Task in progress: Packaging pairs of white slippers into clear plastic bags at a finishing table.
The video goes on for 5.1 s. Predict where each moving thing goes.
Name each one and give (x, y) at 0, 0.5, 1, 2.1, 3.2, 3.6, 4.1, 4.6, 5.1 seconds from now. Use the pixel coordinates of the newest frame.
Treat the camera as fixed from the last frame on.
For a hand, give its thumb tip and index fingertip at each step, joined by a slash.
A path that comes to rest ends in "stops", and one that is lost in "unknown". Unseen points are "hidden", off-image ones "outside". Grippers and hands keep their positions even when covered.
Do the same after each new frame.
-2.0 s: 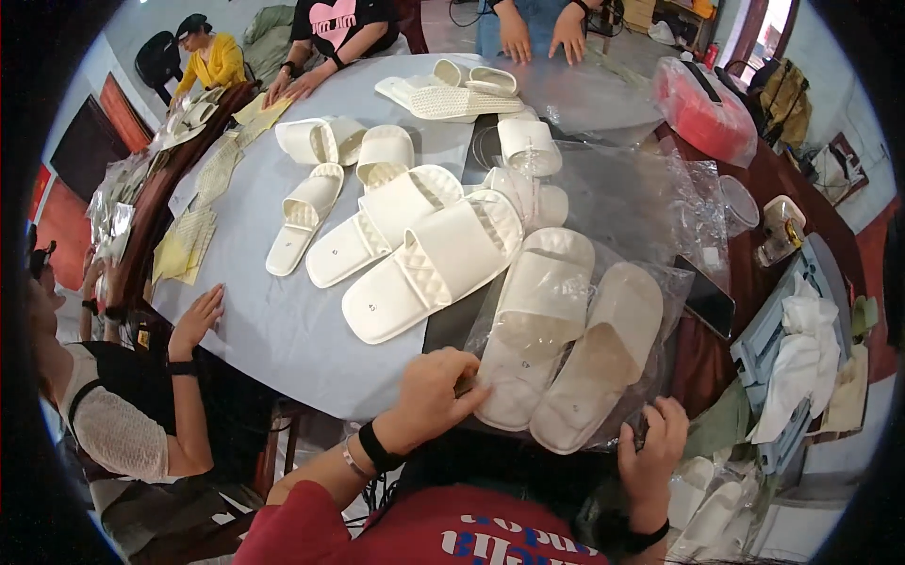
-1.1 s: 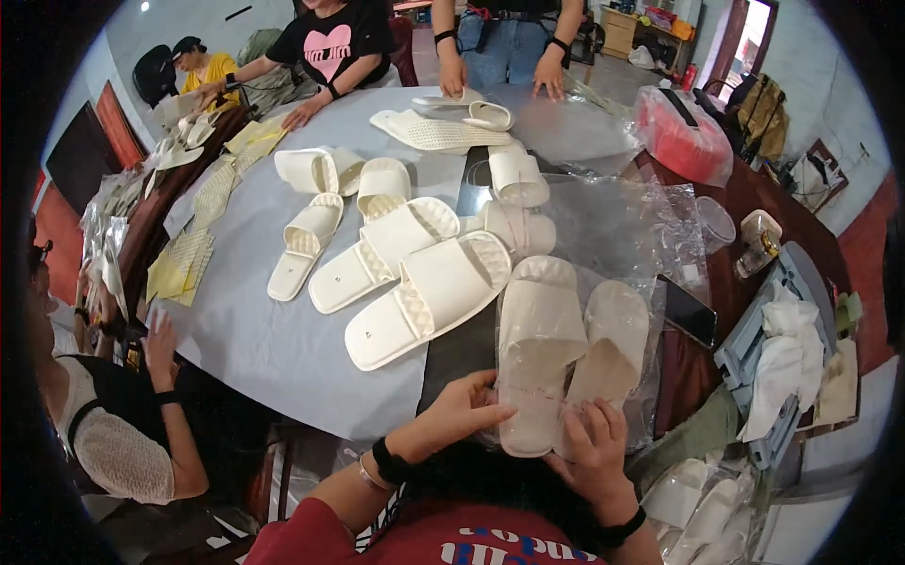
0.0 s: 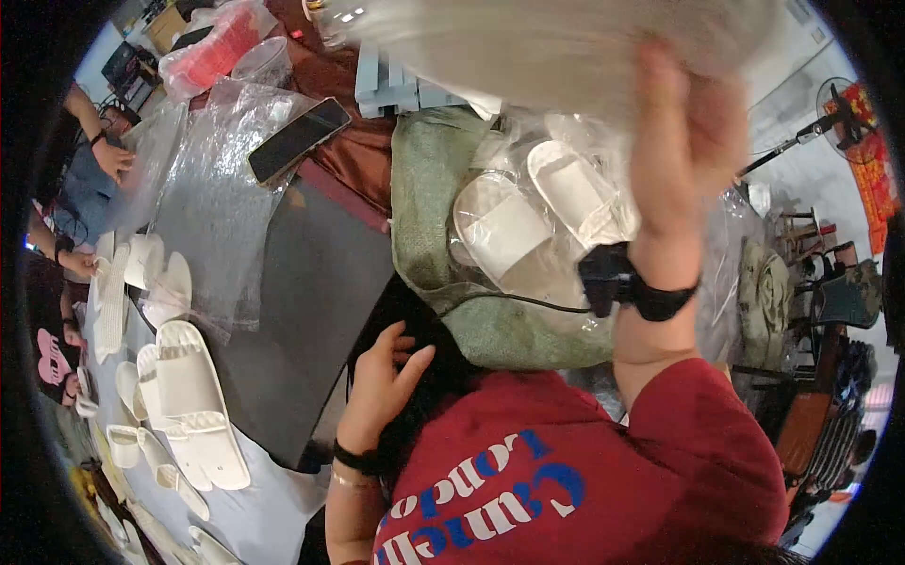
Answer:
bagged pair of white slippers: (566, 49) (564, 205) (545, 217) (468, 236) (503, 216) (396, 281) stops
clear plastic bag: (212, 205) (212, 205) (212, 205) (215, 229) (95, 225) (197, 227) (257, 241) (272, 249) (257, 264)
green woven sack: (488, 268) (509, 289) (500, 291) (382, 269) stops
left hand: (428, 356)/(402, 328) (477, 325)/(487, 310) (435, 355)/(432, 357) (180, 295)/(171, 293) (56, 291)/(56, 274) (108, 338)/(106, 315) (228, 340)/(234, 334) (245, 345)/(261, 331) (260, 368)/(252, 362)
right hand: (657, 58)/(664, 32) (579, 298)/(580, 248) (572, 248)/(573, 204) (496, 240)/(469, 192) (501, 243)/(487, 202) (416, 222)/(388, 170) (275, 391)/(252, 365) (291, 386)/(284, 359) (230, 311)/(244, 299)

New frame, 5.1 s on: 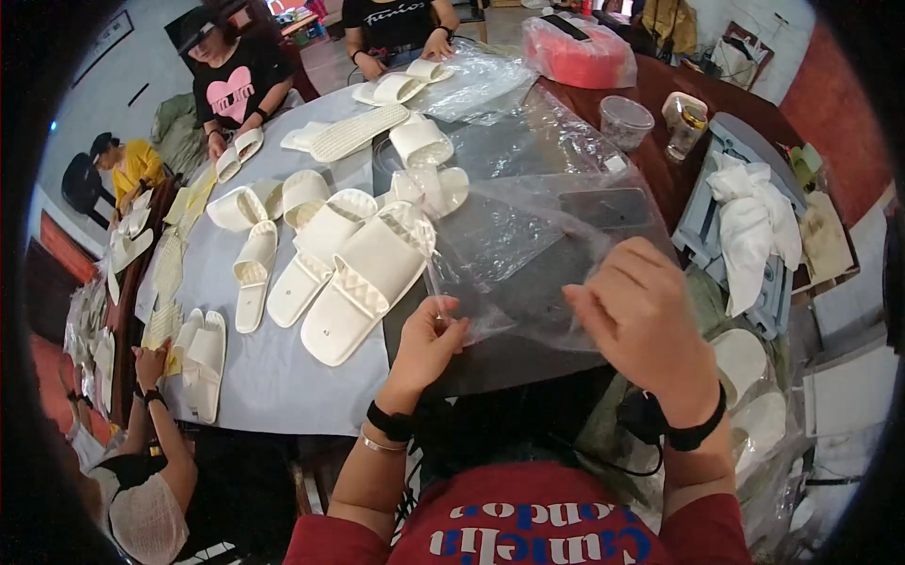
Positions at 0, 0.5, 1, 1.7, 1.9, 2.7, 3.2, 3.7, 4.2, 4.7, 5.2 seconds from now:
clear plastic bag: (544, 261) (549, 273) (551, 273) (582, 260) (596, 264) (569, 285) (546, 254) (526, 244) (527, 237) (518, 280) (508, 292)
pair of white slippers: (351, 273) (359, 269) (361, 252) (421, 338) (433, 322) (520, 286) (523, 264) (517, 249) (507, 248) (508, 293) (499, 291)
left hand: (464, 318)/(456, 306) (357, 284)/(335, 278) (347, 253)/(336, 254) (390, 359)/(373, 348) (406, 339)/(391, 330) (494, 297)/(476, 290) (504, 275)/(494, 265) (470, 255)/(455, 257) (468, 256)/(455, 254) (479, 300)/(467, 265) (413, 388)/(409, 374)
right hand: (575, 296)/(600, 305) (566, 309)/(589, 314) (552, 321)/(573, 321) (546, 335)/(552, 333) (529, 355)/(535, 352) (441, 423)/(441, 412) (470, 401)/(464, 378) (488, 356)/(489, 330) (472, 399)/(473, 382) (510, 378)/(515, 366) (484, 450)/(487, 438)

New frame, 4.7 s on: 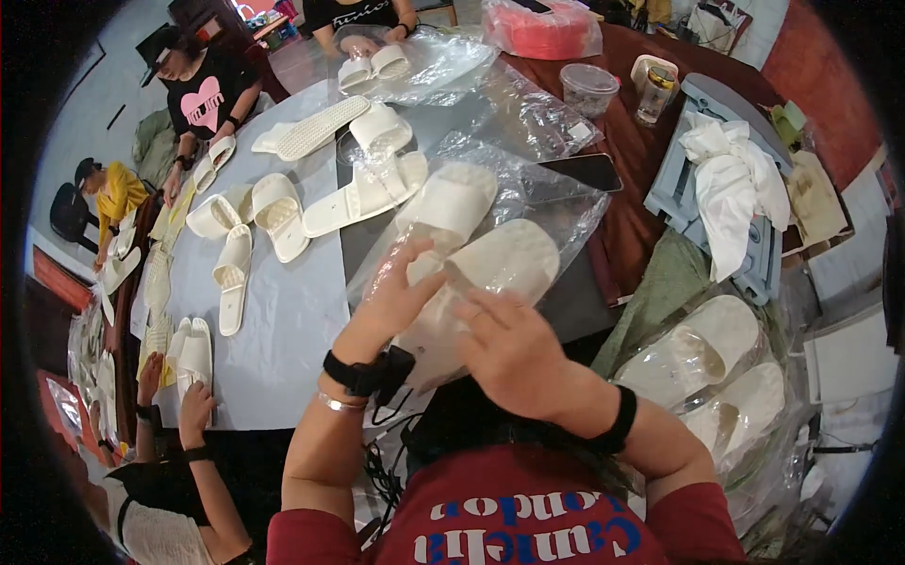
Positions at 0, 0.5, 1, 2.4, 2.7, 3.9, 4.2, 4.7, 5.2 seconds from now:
clear plastic bag: (474, 254) (463, 268) (474, 252) (473, 260) (468, 274) (493, 290) (497, 286) (505, 293) (731, 202)
pair of white slippers: (460, 268) (453, 267) (453, 267) (453, 267) (453, 267) (453, 267) (496, 286) (502, 289) (712, 203)
left hand: (440, 278)/(425, 245) (383, 373)/(378, 358) (404, 382)/(396, 345) (389, 349)/(392, 316) (346, 300)/(327, 258) (397, 374)/(403, 334) (408, 373)/(396, 378) (391, 360)/(394, 347) (500, 405)/(507, 370)
right hand: (468, 356)/(473, 344) (446, 432)/(450, 419) (421, 381)/(413, 355) (457, 459)/(466, 434) (520, 385)/(494, 345) (573, 377)/(574, 367) (581, 343)/(599, 344) (483, 375)/(464, 334) (727, 303)/(751, 275)

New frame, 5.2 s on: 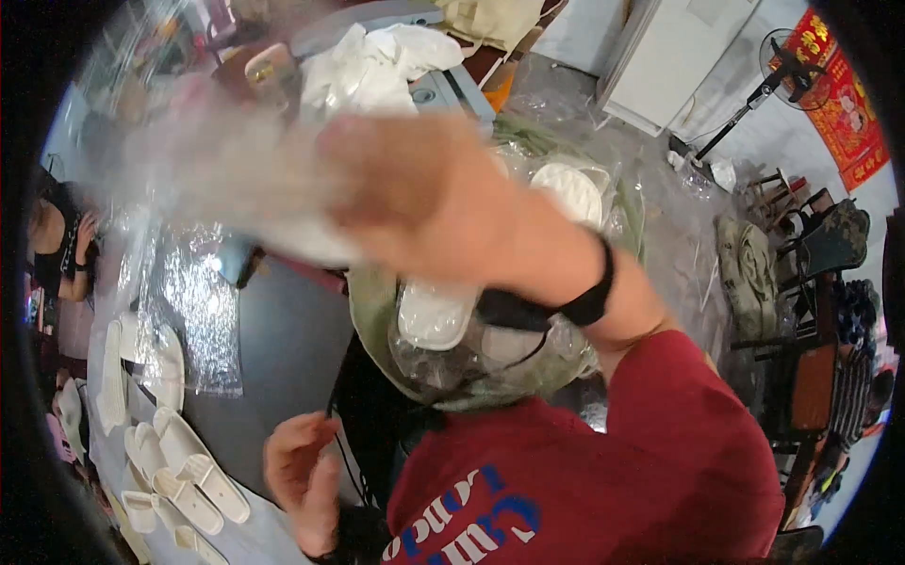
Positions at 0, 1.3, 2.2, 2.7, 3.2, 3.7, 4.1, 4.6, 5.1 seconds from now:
clear plastic bag: (226, 169) (504, 257) (524, 244) (509, 244) (498, 250) (503, 248) (509, 237) (502, 231) (494, 232)
pair of white slippers: (240, 177) (502, 242) (524, 223) (502, 224) (492, 230) (498, 229) (500, 216) (482, 222) (461, 234)
green woven sack: (474, 339) (508, 288) (497, 259) (485, 269) (485, 269) (490, 268) (505, 266) (520, 249) (451, 314)
left hand: (335, 457)/(309, 432) (380, 245)/(355, 206) (558, 290)/(549, 228) (545, 310)/(530, 248) (515, 311)/(502, 261) (522, 298)/(505, 247) (523, 283)/(519, 233) (500, 273)/(505, 244) (180, 368)/(167, 380)
right hand: (343, 217)/(323, 175) (643, 213)/(654, 212) (628, 185)/(638, 182) (537, 241)/(533, 200) (514, 251)/(505, 219) (604, 204)/(598, 182) (646, 154)/(651, 158) (643, 153)/(651, 151) (601, 118)/(605, 108)

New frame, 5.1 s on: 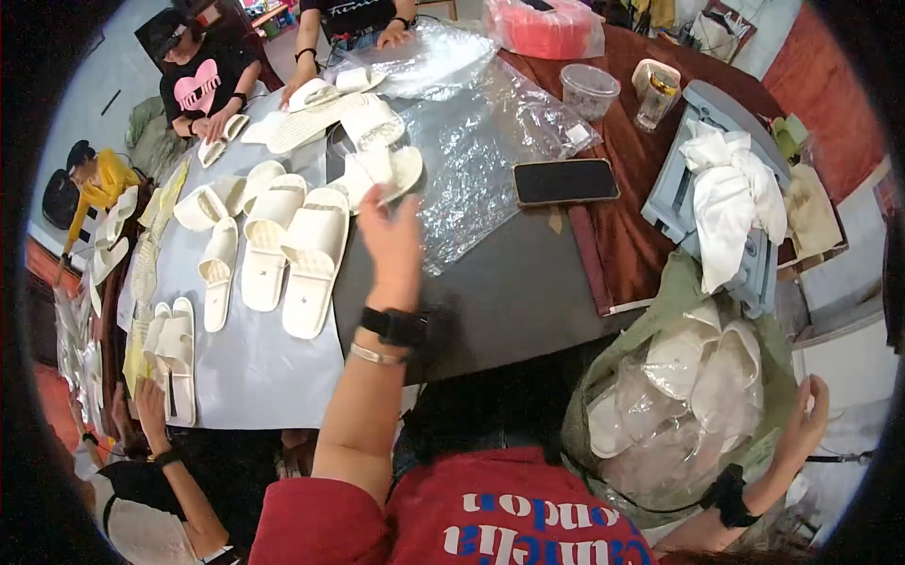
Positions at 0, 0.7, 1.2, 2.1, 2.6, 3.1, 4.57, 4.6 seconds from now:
clear plastic bag: (481, 162) (396, 49) (531, 136) (499, 239) (602, 214) (486, 218) (473, 268) (475, 267)
pair of white slippers: (293, 251) (293, 251) (293, 251) (293, 251) (293, 251) (293, 251) (292, 225) (283, 240)
left hand: (408, 199)/(379, 189) (354, 35)/(378, 37) (448, 154)/(493, 157) (553, 278)/(573, 279) (498, 221)/(522, 230) (427, 292)/(438, 301) (271, 223)/(269, 219) (261, 228)/(260, 222)
right hand: (805, 385)/(811, 381) (658, 355)/(673, 339) (567, 306)/(613, 212) (591, 292)/(587, 241) (806, 335)/(814, 273) (514, 279)/(515, 264) (512, 245)/(511, 235) (511, 246)/(510, 237)

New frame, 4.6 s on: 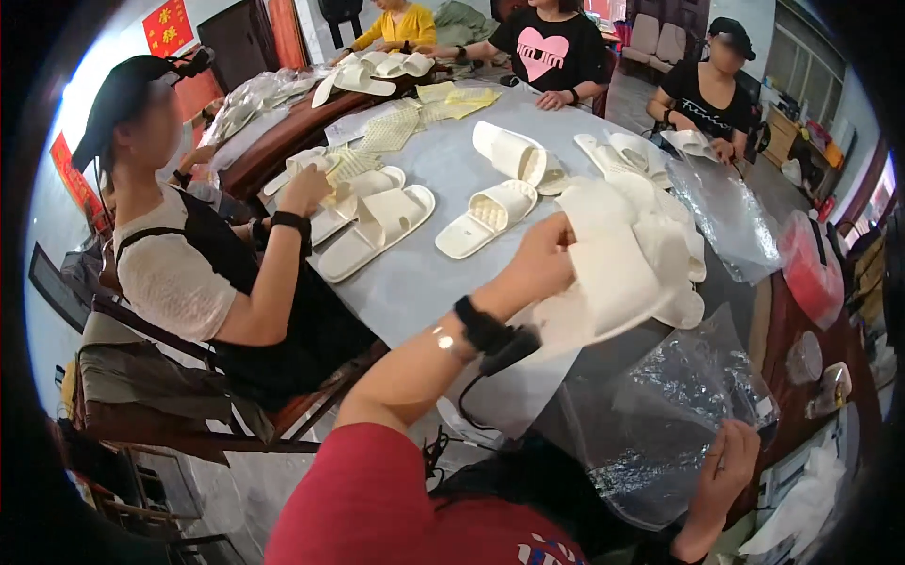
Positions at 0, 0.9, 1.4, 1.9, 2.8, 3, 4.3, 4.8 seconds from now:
clear plastic bag: (672, 417) (713, 398) (715, 403) (705, 416) (634, 408) (633, 397) (642, 409) (649, 413)
pair of white slippers: (605, 275) (604, 399) (619, 398) (674, 392) (677, 383) stops
left hand: (603, 249)/(595, 238) (597, 399)/(604, 387) (598, 408)/(615, 396) (680, 404)/(686, 380) (576, 314)/(577, 286) (366, 187)/(419, 154) (472, 334)/(466, 330) (456, 332)/(452, 329)
right hand: (724, 436)/(724, 427) (688, 448)/(693, 438) (636, 456)/(652, 437) (603, 462)/(620, 442) (625, 484)/(650, 459) (615, 490)/(647, 456) (629, 476)/(656, 447) (619, 479)/(646, 453)

